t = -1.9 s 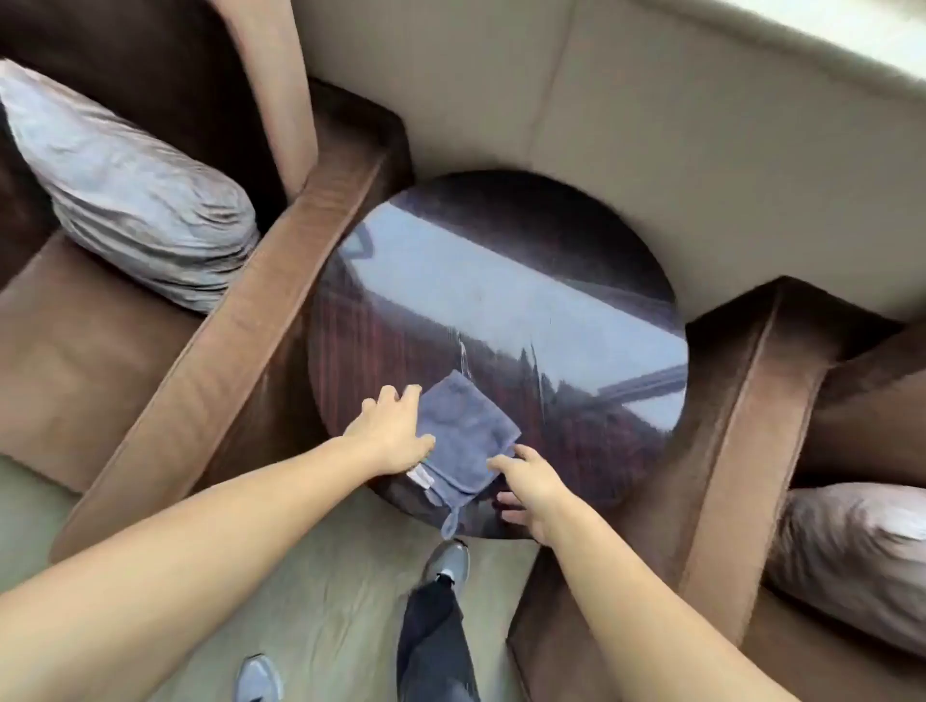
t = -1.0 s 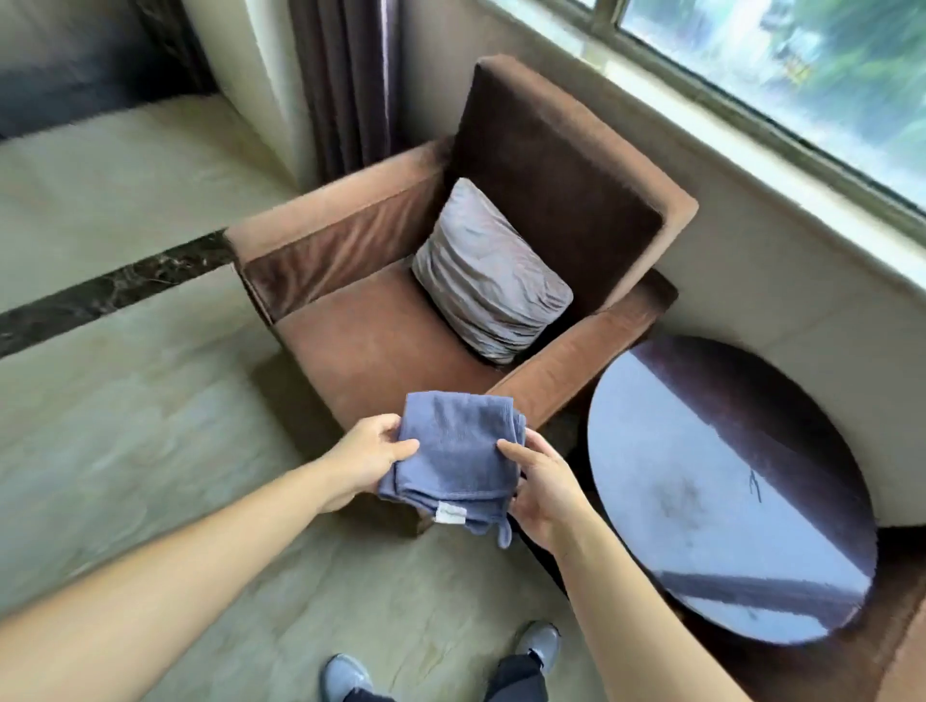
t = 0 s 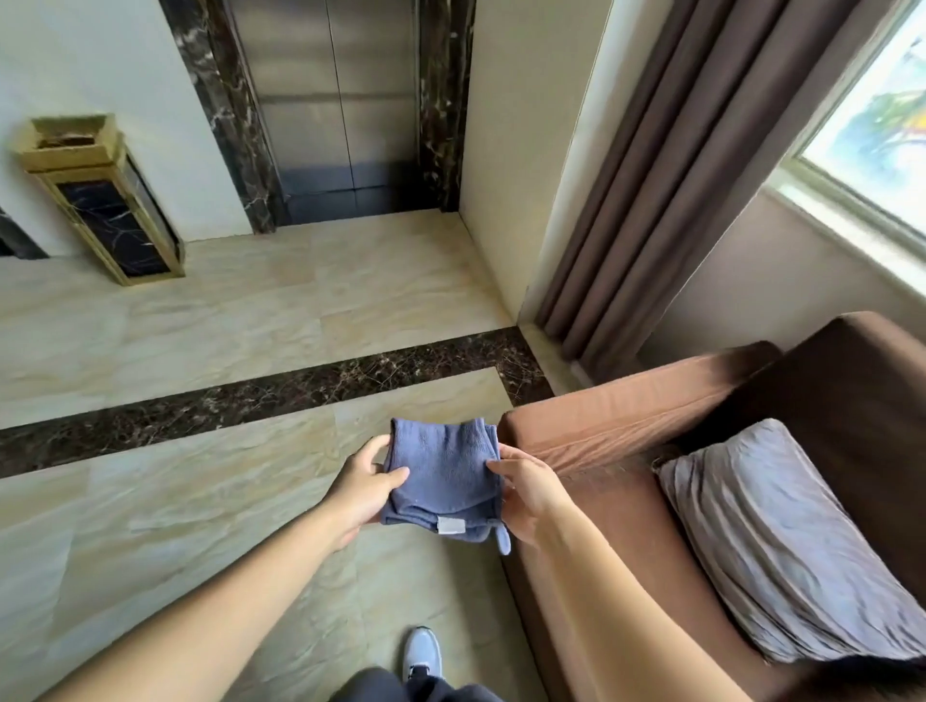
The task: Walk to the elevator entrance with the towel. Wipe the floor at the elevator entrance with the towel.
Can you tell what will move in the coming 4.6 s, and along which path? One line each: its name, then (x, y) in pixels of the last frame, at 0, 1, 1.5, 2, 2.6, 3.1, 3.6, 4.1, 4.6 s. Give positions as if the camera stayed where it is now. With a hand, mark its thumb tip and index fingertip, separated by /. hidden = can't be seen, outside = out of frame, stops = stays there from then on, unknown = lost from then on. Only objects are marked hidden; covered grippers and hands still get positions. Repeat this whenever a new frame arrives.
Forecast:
folded blue towel: (444, 476) (471, 215) (493, 264) (493, 310) (485, 304) (484, 304) (466, 270) (453, 242) (449, 226)
left hand: (406, 473)/(405, 442) (453, 212)/(456, 207) (479, 265)/(481, 258) (482, 305)/(482, 305) (461, 300)/(451, 290) (461, 299)/(451, 292) (449, 278)/(441, 269) (437, 245)/(427, 238) (436, 246)/(427, 239)
right hand: (487, 475)/(471, 456) (495, 216)/(491, 206) (510, 263)/(505, 259) (488, 314)/(490, 308) (472, 306)/(473, 299) (470, 306)/(471, 299) (452, 271)/(453, 263) (441, 242)/(442, 235) (438, 230)/(438, 223)

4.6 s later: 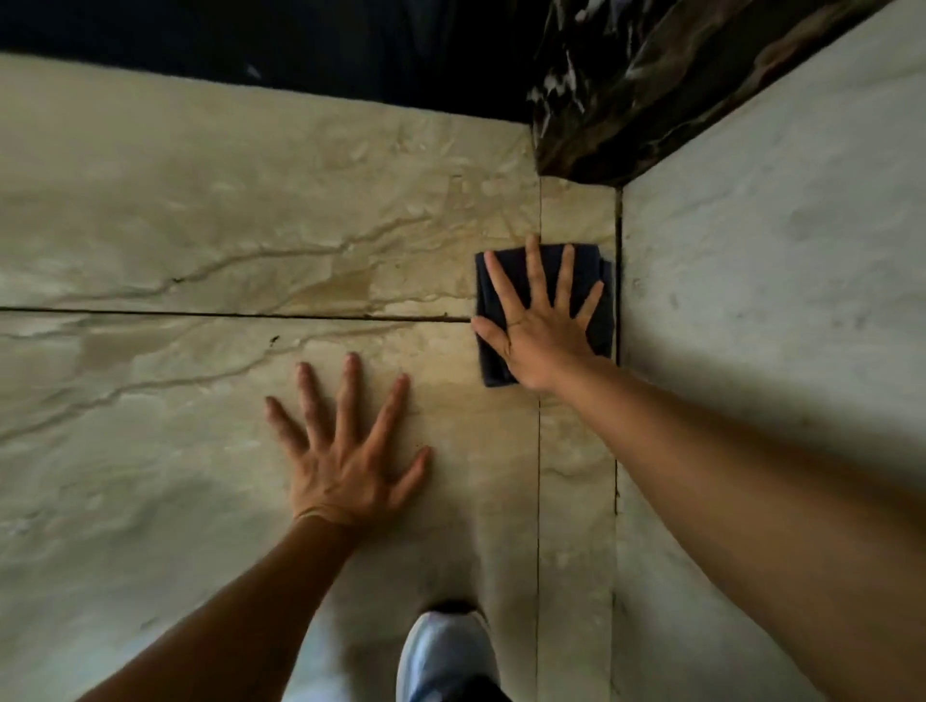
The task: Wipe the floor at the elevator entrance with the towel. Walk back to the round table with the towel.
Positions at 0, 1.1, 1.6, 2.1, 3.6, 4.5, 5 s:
folded blue towel: (543, 313) (462, 167) outside outside (400, 238) hidden hidden
left hand: (426, 449)/(395, 369) (349, 131)/(276, 59) (347, 131)/(276, 65) (346, 145)/(285, 95) (332, 214)/(324, 199) unknown
right hand: (476, 312)/(496, 251) (400, 172)/(395, 112) outside outside (433, 224)/(444, 222) unknown

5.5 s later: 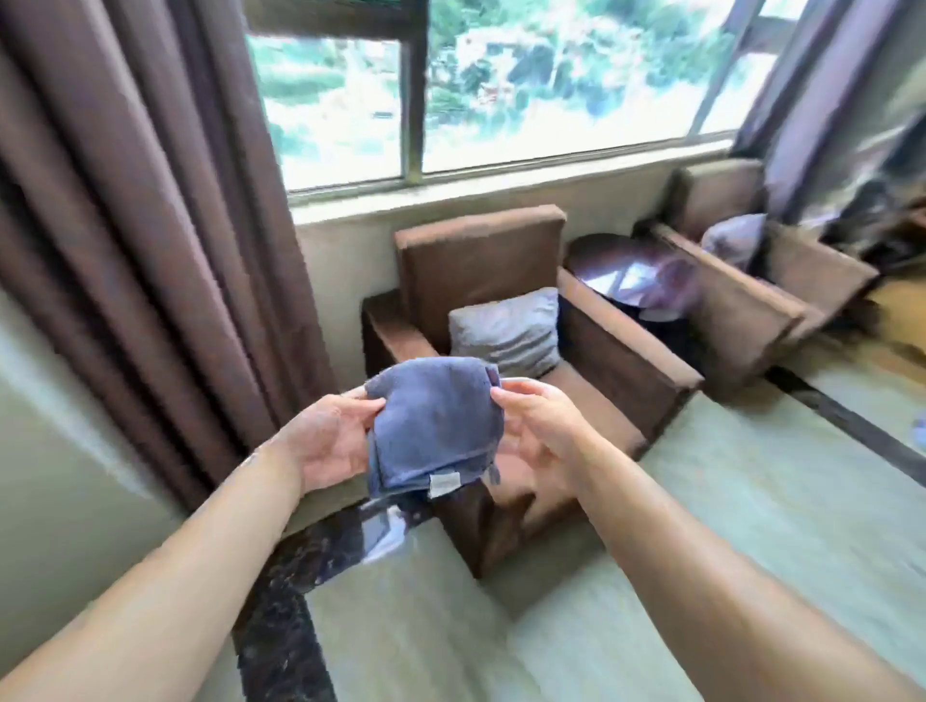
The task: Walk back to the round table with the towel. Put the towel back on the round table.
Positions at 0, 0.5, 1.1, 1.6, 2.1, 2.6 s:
folded blue towel: (434, 424) (779, 462) (830, 375) (806, 285) (706, 274) (665, 287)
left hand: (386, 411)/(410, 388) (750, 437)/(768, 428) (802, 360)/(816, 355) (784, 279)/(793, 275) (690, 276)/(692, 267) (651, 285)/(650, 281)
right hand: (485, 396)/(479, 393) (845, 459)/(841, 453) (870, 369)/(871, 364) (835, 278)/(834, 274) (718, 266)/(715, 267) (673, 281)/(669, 284)

